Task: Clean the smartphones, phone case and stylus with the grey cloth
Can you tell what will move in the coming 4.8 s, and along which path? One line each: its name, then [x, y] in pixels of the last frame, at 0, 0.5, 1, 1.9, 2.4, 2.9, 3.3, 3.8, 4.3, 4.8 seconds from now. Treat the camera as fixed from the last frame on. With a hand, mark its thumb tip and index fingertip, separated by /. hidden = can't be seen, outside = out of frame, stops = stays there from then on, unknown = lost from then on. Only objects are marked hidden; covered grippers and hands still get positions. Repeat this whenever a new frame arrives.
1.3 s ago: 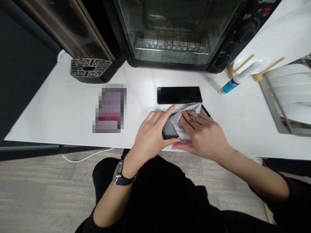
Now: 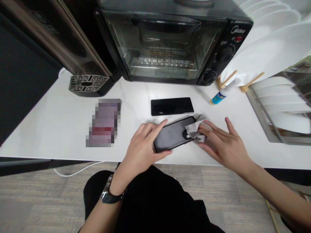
grey cleaning cloth: [196, 129] [172, 129] [181, 136] [167, 139] [181, 141] [198, 137] [183, 139] [181, 136] [180, 144] [177, 145]
grey phone case with black rim: [176, 134] [178, 135] [178, 137] [181, 136] [181, 141] [180, 140] [174, 142] [184, 135] [186, 135] [187, 137]
left hand: [169, 149]/[168, 119] [169, 148]/[167, 121] [170, 152]/[168, 122] [167, 151]/[167, 118] [169, 154]/[170, 119] [170, 154]/[172, 121] [168, 154]/[170, 120] [169, 153]/[171, 121] [172, 160]/[173, 124] [170, 158]/[175, 127]
right hand: [201, 142]/[198, 130] [151, 161]/[159, 136] [184, 159]/[178, 148] [153, 167]/[156, 140] [181, 165]/[174, 146] [207, 157]/[194, 141] [194, 168]/[178, 151] [188, 150]/[176, 149] [182, 156]/[174, 155] [178, 160]/[173, 153]

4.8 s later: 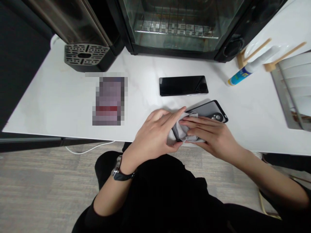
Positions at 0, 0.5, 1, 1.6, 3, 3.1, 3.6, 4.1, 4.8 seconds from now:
grey cleaning cloth: [187, 127] [215, 115] [186, 136] [182, 133] [206, 122] [188, 127] [190, 127] [189, 126] [236, 106]
left hand: [179, 140]/[187, 107] [179, 141]/[186, 107] [175, 137]/[187, 103] [168, 134]/[183, 103] [182, 140]/[188, 107] [181, 140]/[186, 107] [182, 142]/[190, 123] [178, 139]/[179, 112] [184, 130]/[180, 110]
right hand: [188, 142]/[183, 135] [213, 128]/[210, 123] [187, 156]/[181, 139] [179, 156]/[173, 137] [192, 138]/[198, 114] [183, 154]/[184, 124] [197, 150]/[192, 133] [190, 147]/[182, 132] [255, 97]/[240, 94]

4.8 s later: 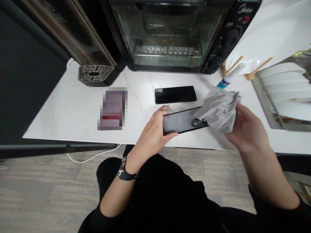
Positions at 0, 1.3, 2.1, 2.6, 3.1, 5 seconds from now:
grey cleaning cloth: [219, 110] [199, 118] [200, 112] [191, 114] [175, 120] [172, 120]
grey phone case with black rim: [186, 121] [183, 121] [184, 119] [179, 122] [191, 113] [186, 114]
left hand: [177, 133]/[172, 115] [171, 127]/[178, 121] [171, 127]/[180, 119] [170, 127]/[176, 123] [166, 130]/[168, 136] [166, 129]/[166, 135]
right hand: [232, 102]/[220, 100] [186, 132]/[190, 109] [188, 116]/[185, 97] [177, 121]/[176, 102] [148, 150]/[147, 119] [151, 148]/[147, 122]

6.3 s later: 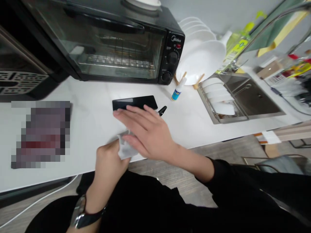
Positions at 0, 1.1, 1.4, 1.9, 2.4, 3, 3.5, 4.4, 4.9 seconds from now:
grey cleaning cloth: [128, 143] [142, 128] [143, 131] [139, 134] [130, 141] [133, 142] [128, 147] [149, 121] [153, 120]
grey phone case with black rim: [151, 123] [145, 126] [145, 125] [147, 124] [146, 122] [148, 122] [149, 121] [144, 127] [147, 126]
left hand: [125, 147]/[123, 154] [131, 141]/[136, 137] [131, 142]/[136, 140] [129, 143]/[133, 143] [127, 144]/[131, 149] [128, 143]/[133, 145] [127, 145]/[130, 152] [132, 141]/[137, 133] [132, 141]/[139, 130]
right hand: [117, 142]/[111, 117] [132, 121]/[126, 118] [136, 117]/[129, 114] [131, 121]/[123, 118] [117, 133]/[111, 125] [124, 129]/[115, 123] [111, 140]/[104, 133] [139, 111]/[132, 111] [144, 106]/[136, 107]

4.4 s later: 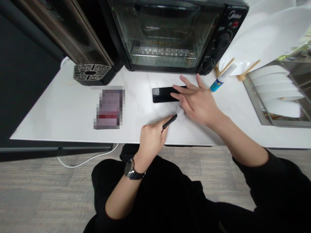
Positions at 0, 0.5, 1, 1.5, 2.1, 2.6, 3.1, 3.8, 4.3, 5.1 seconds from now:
grey cleaning cloth: [186, 108] [189, 108] [186, 109] [173, 119] [173, 119] [164, 126] [165, 125] [163, 127] [164, 127] [182, 111]
left hand: [168, 124]/[172, 118] [168, 125]/[176, 116] [166, 124]/[172, 118] [164, 126]/[166, 127] [163, 126]/[166, 127] [160, 128]/[163, 132] unknown
right hand: [179, 97]/[170, 97] [184, 93]/[174, 95] [183, 94]/[172, 96] [169, 105]/[162, 103] [168, 106]/[161, 103] [160, 114]/[155, 111] [149, 122]/[146, 116] [158, 114]/[151, 110] [152, 119]/[146, 114] [177, 102]/[167, 97]

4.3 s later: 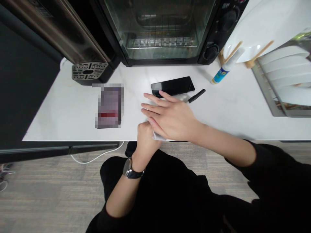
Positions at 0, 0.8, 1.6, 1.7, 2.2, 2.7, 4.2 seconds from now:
grey cleaning cloth: [164, 123] [183, 105] [164, 119] [160, 122] [162, 125] [161, 124] [159, 128]
grey phone case with black rim: [185, 105] [181, 112] [182, 105] [183, 105] [185, 106] [183, 104] [184, 103]
left hand: [161, 126]/[162, 131] [163, 125]/[172, 117] [163, 121]/[164, 125] [162, 124]/[161, 130] [163, 123]/[164, 130] [162, 124]/[162, 130] [163, 125]/[162, 133]
right hand: [151, 116]/[145, 111] [178, 97]/[167, 91] [161, 106]/[154, 102] [151, 114]/[145, 110] [159, 113]/[152, 109] [155, 111]/[149, 110] [157, 117]/[148, 110]

